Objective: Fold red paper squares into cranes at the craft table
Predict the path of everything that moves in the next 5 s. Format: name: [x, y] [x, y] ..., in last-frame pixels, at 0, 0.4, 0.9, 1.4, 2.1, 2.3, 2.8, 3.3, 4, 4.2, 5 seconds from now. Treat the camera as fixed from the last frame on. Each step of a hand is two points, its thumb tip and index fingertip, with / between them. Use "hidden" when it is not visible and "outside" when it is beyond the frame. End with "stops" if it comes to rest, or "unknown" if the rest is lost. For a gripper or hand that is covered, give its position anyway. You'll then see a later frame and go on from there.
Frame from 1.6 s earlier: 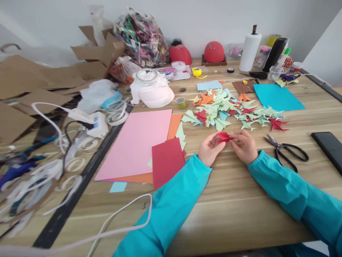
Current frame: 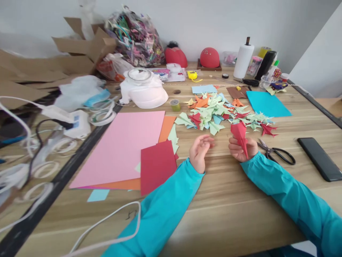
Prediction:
folded red origami figure: [240, 136] [240, 141] [228, 154] [227, 155] [227, 153] [240, 141] [245, 136] [243, 138] [233, 128] [228, 122] [224, 126]
left hand: [208, 143]/[209, 137] [215, 146]/[214, 142] [222, 149]/[217, 152] [221, 151]/[222, 144] [212, 140]/[219, 146] [210, 139]/[216, 144] [214, 143]/[216, 146] [215, 144]/[216, 146] [217, 145]/[219, 148] [219, 147]/[220, 151] [220, 149]/[220, 152]
right hand: [243, 140]/[241, 141] [244, 143]/[242, 145] [234, 158]/[228, 155] [233, 159]/[225, 157] [234, 157]/[226, 155] [244, 144]/[241, 146] [249, 139]/[245, 140] [246, 142]/[243, 143] [228, 130]/[230, 127] [224, 124]/[224, 121] [229, 132]/[229, 132]

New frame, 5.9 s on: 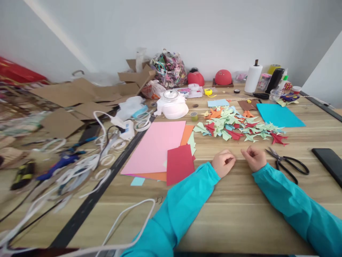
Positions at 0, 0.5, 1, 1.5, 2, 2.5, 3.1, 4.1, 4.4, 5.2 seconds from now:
red paper sheet: [180, 163] [184, 164] [193, 160] [231, 154] [228, 155] [231, 156] [231, 154] [235, 155] [236, 158] [237, 162]
left hand: [236, 158]/[238, 162] [185, 161]/[184, 146] [193, 150]/[188, 150] [222, 151]/[220, 147] [221, 155]/[218, 148] [223, 157]/[216, 148] [223, 157]/[220, 147] [224, 172]/[231, 161] [227, 169]/[232, 164] [243, 195]/[238, 173]
right hand: [242, 150]/[249, 158] [250, 148]/[257, 156] [250, 147]/[257, 156] [249, 162]/[244, 147] [243, 165]/[235, 158] [247, 161]/[238, 157] [246, 160]/[240, 157] [241, 169]/[233, 167] [239, 176]/[235, 173] [243, 165]/[242, 164]

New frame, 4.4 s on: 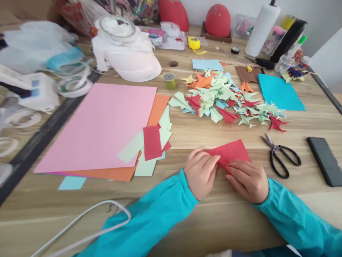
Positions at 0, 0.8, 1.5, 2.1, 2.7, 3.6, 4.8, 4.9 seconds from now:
left hand: [215, 165]/[222, 158] [231, 193]/[227, 167] [231, 191]/[227, 164] [231, 191]/[227, 165] [230, 194]/[223, 165] stops
right hand: [230, 175]/[225, 171] [235, 159]/[234, 157] [236, 159]/[230, 149] [233, 163]/[228, 154] stops

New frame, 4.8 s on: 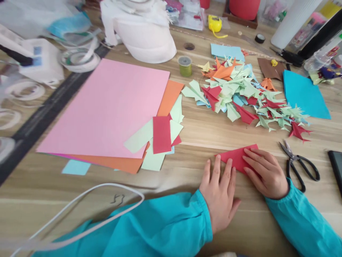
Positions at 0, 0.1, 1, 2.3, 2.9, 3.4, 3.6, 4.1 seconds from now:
left hand: [241, 201]/[236, 169] [241, 202]/[236, 168] [241, 200]/[235, 170] [241, 196]/[232, 164] [238, 186]/[231, 155] stops

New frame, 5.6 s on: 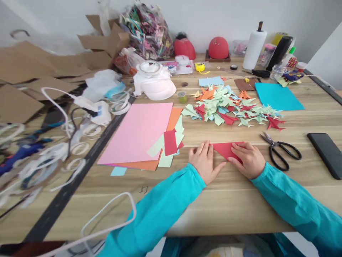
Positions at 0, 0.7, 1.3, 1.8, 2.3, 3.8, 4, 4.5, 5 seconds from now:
left hand: [225, 163]/[214, 146] [225, 169]/[220, 151] [237, 184]/[232, 158] [240, 198]/[240, 169] [224, 160]/[224, 151] [226, 152]/[220, 137] [221, 146]/[218, 136] [212, 142]/[220, 137] [216, 145]/[220, 137]
right hand: [230, 159]/[230, 149] [229, 158]/[230, 150] [232, 155]/[230, 149] [232, 155]/[230, 150] [226, 168]/[228, 155] [222, 169]/[224, 159] [222, 168]/[222, 153] [218, 156]/[220, 143] [215, 149]/[218, 141]

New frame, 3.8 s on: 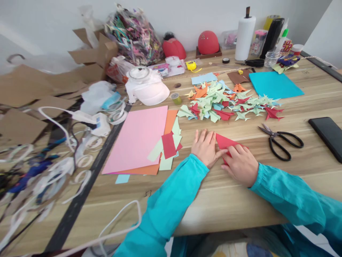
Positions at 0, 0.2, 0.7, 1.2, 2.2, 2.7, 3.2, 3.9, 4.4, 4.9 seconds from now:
red paper sheet: [226, 145] [225, 145] [225, 150] [226, 151] [226, 152] [229, 154] [231, 158] [230, 160] [231, 153] [233, 152]
left hand: [224, 148]/[217, 133] [218, 142]/[215, 133] [210, 140]/[218, 134] [214, 142]/[217, 133] [213, 140]/[218, 133] [228, 165]/[226, 154] [232, 167]/[229, 157] [242, 183]/[238, 175] [221, 159]/[224, 151] [223, 146]/[219, 137]
right hand: [222, 166]/[223, 155] [222, 165]/[220, 150] [217, 153]/[218, 140] [213, 147]/[216, 137] [227, 157]/[226, 150] [227, 146]/[220, 138] [221, 144]/[216, 136] [216, 139]/[213, 131] [236, 126]/[231, 126] [234, 127]/[228, 131]

